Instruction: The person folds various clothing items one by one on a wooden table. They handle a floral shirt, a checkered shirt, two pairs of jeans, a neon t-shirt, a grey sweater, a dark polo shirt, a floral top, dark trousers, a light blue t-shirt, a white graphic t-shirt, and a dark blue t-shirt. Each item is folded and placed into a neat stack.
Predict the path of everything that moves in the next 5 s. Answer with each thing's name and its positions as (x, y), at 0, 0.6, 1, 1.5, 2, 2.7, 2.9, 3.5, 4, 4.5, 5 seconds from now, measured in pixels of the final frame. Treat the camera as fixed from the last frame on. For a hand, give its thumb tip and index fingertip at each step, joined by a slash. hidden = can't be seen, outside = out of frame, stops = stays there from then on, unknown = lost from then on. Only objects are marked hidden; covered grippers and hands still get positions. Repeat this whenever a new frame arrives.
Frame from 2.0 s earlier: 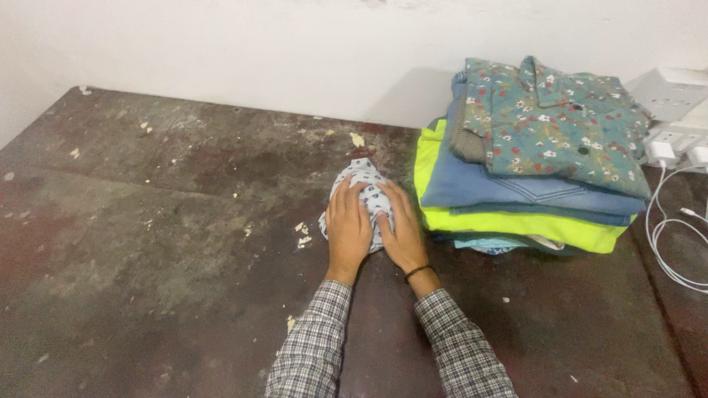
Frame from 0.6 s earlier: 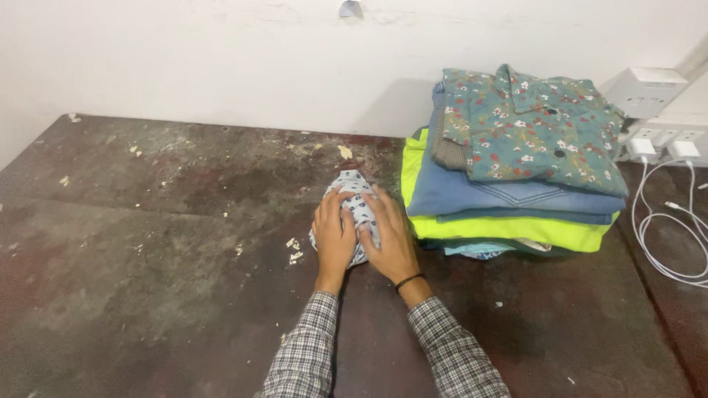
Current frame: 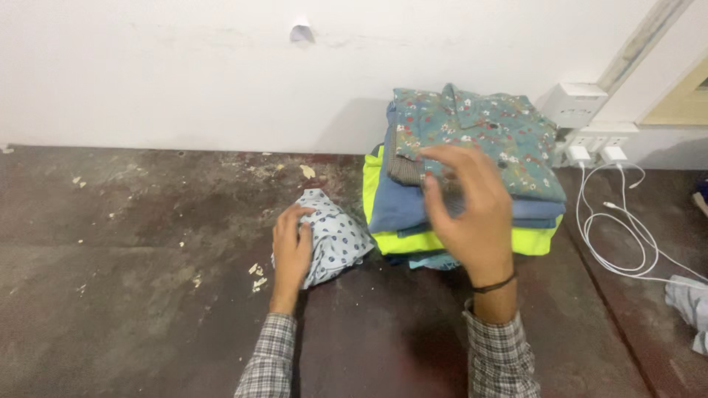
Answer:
teal floral shirt: (476, 135) (482, 138) (488, 124) (455, 167) (420, 176) (317, 209) (278, 225) (168, 276) (198, 300) (186, 306) (194, 307)
left hand: (308, 223)/(311, 209) (435, 187)/(435, 163) (418, 185)/(422, 165) (357, 159)/(403, 155) (402, 191)/(403, 165) (249, 250)/(264, 201) (190, 256)/(200, 220) (74, 280)/(68, 242) (162, 288)/(153, 262) (161, 285)/(137, 252) (182, 293)/(173, 266)
right hand: (430, 177)/(426, 150) (463, 201)/(472, 154) (507, 158)/(513, 139) (462, 225)/(450, 191) (496, 162)/(514, 139) (397, 214)/(368, 189) (319, 242)/(323, 194) (214, 278)/(237, 227) (221, 310)/(215, 273) (190, 315)/(183, 274) (196, 302)/(186, 268)

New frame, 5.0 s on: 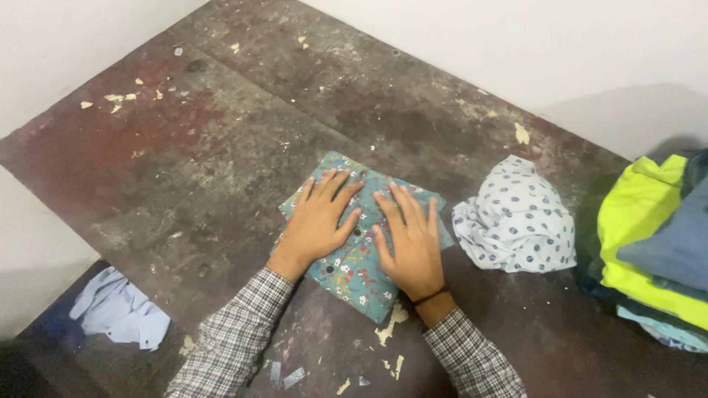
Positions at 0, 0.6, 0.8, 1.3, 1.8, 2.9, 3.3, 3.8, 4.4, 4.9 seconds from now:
grey-brown checkered garment: outside outside outside outside outside outside outside outside outside (701, 254)
left hand: (358, 213)/(359, 182) (352, 208)/(354, 174) (345, 209)/(346, 173) (339, 215)/(341, 179) (261, 236)/(269, 227) outside outside outside outside outside
right hand: (371, 231)/(378, 194) (359, 246)/(372, 202) (378, 236)/(391, 191) outside outside outside outside outside outside outside

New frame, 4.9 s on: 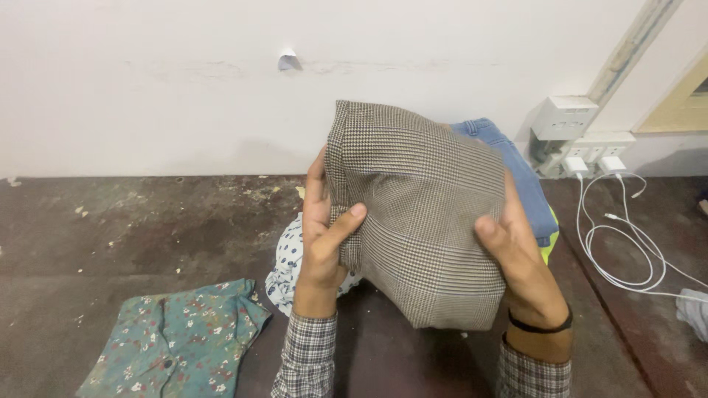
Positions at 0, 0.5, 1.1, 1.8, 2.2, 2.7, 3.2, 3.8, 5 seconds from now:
grey-brown checkered garment: (418, 212) (365, 240) (193, 299) (178, 331) (177, 341) (175, 347) (173, 359) (177, 349) (182, 349)
left hand: (363, 210)/(332, 145) (281, 225)/(275, 171) (99, 289)/(75, 230) (128, 312)/(119, 281) (132, 319)/(121, 286) (132, 321)/(124, 292) (164, 315)/(160, 289) (167, 316)/(158, 291) (158, 318)/(155, 294)
right hand: (478, 221)/(486, 152) (397, 242)/(443, 144) (240, 293)/(272, 212) (206, 316)/(231, 259) (209, 322)/(241, 263) (209, 323)/(227, 271) (175, 365)/(162, 323) (187, 366)/(174, 322) (274, 279)/(270, 240)

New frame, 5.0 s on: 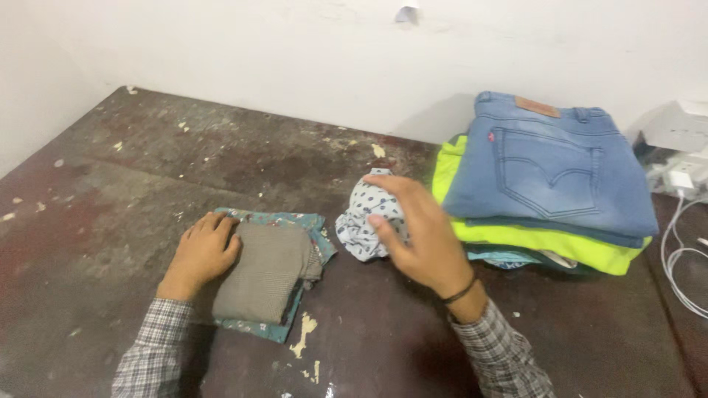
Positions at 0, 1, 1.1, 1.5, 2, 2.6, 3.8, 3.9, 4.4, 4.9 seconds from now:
light blue Levi's jeans: (548, 166) (575, 165) (574, 165) (580, 166) (616, 151) (586, 182) (536, 197) (535, 194) (465, 204) (251, 243)
left hand: (237, 237)/(236, 215) (569, 237)/(591, 188) (570, 237)/(588, 189) (573, 215)/(586, 189) (563, 183)/(574, 154) (517, 179)/(515, 156) (447, 149)/(424, 108) (440, 151)/(412, 107) (367, 163)/(336, 104) (219, 197)/(153, 133)
right hand: (373, 217)/(373, 182) (639, 189)/(669, 164) (629, 192)/(655, 167) (668, 197)/(701, 178) outside/(641, 194) (646, 207)/(643, 170) (636, 223)/(647, 153) (623, 215)/(655, 151) (539, 194)/(575, 132) (380, 229)/(396, 174)

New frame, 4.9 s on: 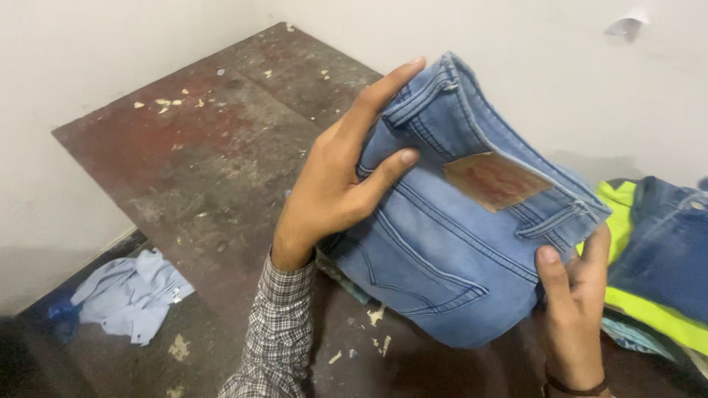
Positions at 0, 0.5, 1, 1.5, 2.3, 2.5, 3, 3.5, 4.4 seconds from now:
light blue Levi's jeans: (454, 210) (367, 228) (365, 216) (344, 233) (349, 227) stops
dark blue frayed jeans: (664, 249) (664, 249) (664, 249) (664, 249) (664, 249) (664, 249) (664, 249) outside outside
left hand: (420, 154)/(406, 73) (347, 177)/(346, 149) (339, 172)/(342, 132) (374, 175)/(372, 159) (388, 175)/(381, 172) (382, 177)/(375, 175) (431, 186)/(439, 165) outside (680, 269)/(662, 208)
right hand: (542, 246)/(577, 196) (416, 226)/(449, 201) (415, 228)/(452, 203) (360, 244)/(363, 209) (381, 235)/(378, 207) (405, 236)/(409, 207) outside outside outside

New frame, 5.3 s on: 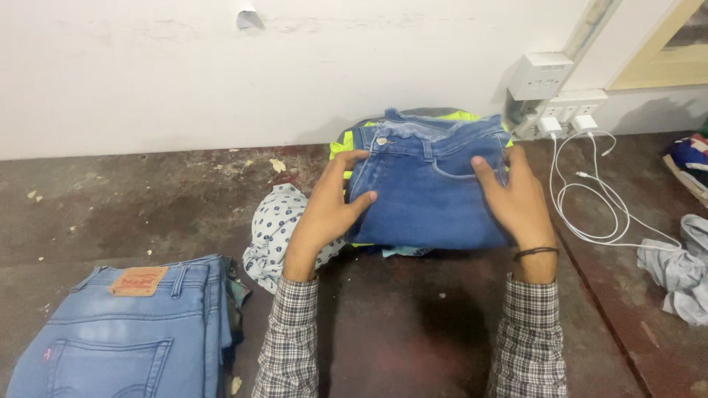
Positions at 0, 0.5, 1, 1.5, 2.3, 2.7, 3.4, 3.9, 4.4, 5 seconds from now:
dark blue frayed jeans: (429, 186) (428, 201) (428, 196) (436, 177) (233, 251) (147, 286) (146, 336) (134, 338) (128, 343) (128, 343)
left hand: (379, 195)/(366, 149) (382, 180)/(332, 142) (378, 181)/(345, 144) (341, 185)/(292, 119) (36, 303)/outside outside (91, 279)/(79, 251) (89, 280)/(81, 254) (89, 282)/(83, 259) (147, 235)/(139, 205)
right hand: (474, 160)/(497, 154) (456, 169)/(479, 149) (458, 167)/(486, 132) (461, 150)/(526, 96) (245, 278)/(246, 191) (174, 296)/(193, 222) (98, 337)/(71, 295) (97, 344)/(69, 299) (117, 326)/(102, 293) (391, 184)/(391, 167)

